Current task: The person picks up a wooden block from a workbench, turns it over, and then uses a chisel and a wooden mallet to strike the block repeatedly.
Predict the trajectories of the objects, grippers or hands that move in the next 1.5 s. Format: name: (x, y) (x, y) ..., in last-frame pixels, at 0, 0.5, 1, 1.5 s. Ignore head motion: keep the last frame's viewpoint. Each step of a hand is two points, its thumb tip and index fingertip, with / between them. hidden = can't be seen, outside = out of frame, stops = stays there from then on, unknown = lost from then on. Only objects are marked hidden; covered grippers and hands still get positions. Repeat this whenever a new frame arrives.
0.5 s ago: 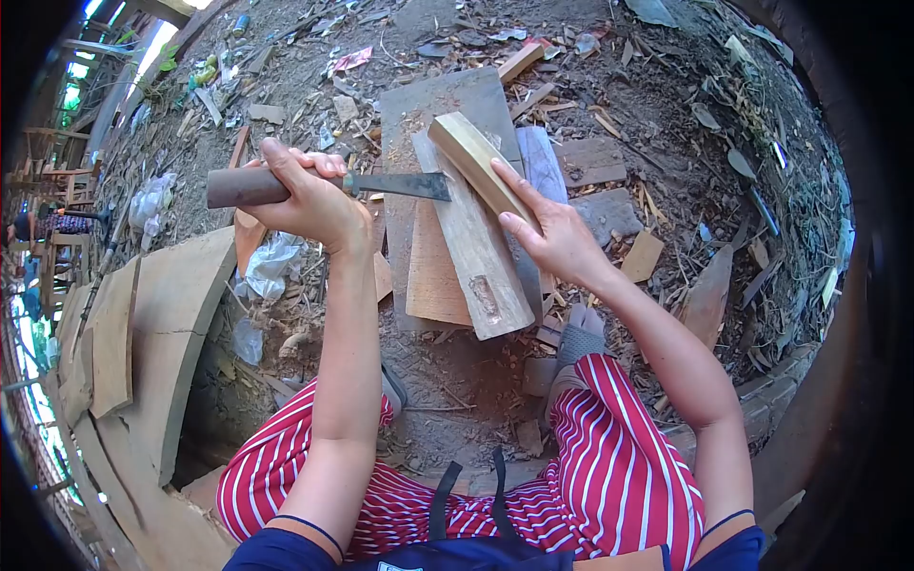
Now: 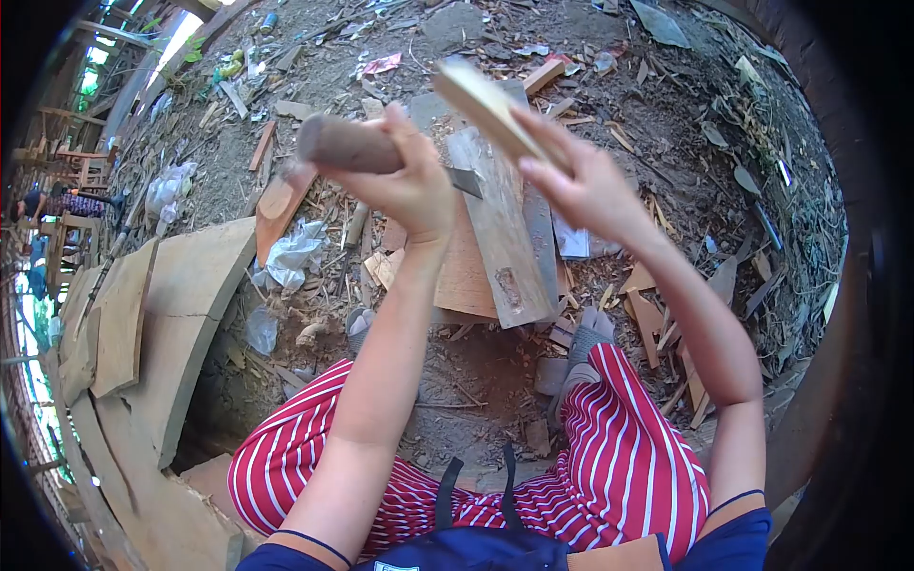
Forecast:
wooden-handled chisel: (388, 160) (406, 136) (413, 132) (397, 153)
rectangular wooden block mallet: (503, 121) hidden (149, 80) (526, 136)
left hand: (390, 109)/(333, 120) (436, 102)/(382, 106) (466, 100)/(377, 86) (405, 114)/(356, 119)
right hand: (522, 166)/(516, 112) (402, 34)/outside (351, 111)/outside (538, 173)/(539, 119)

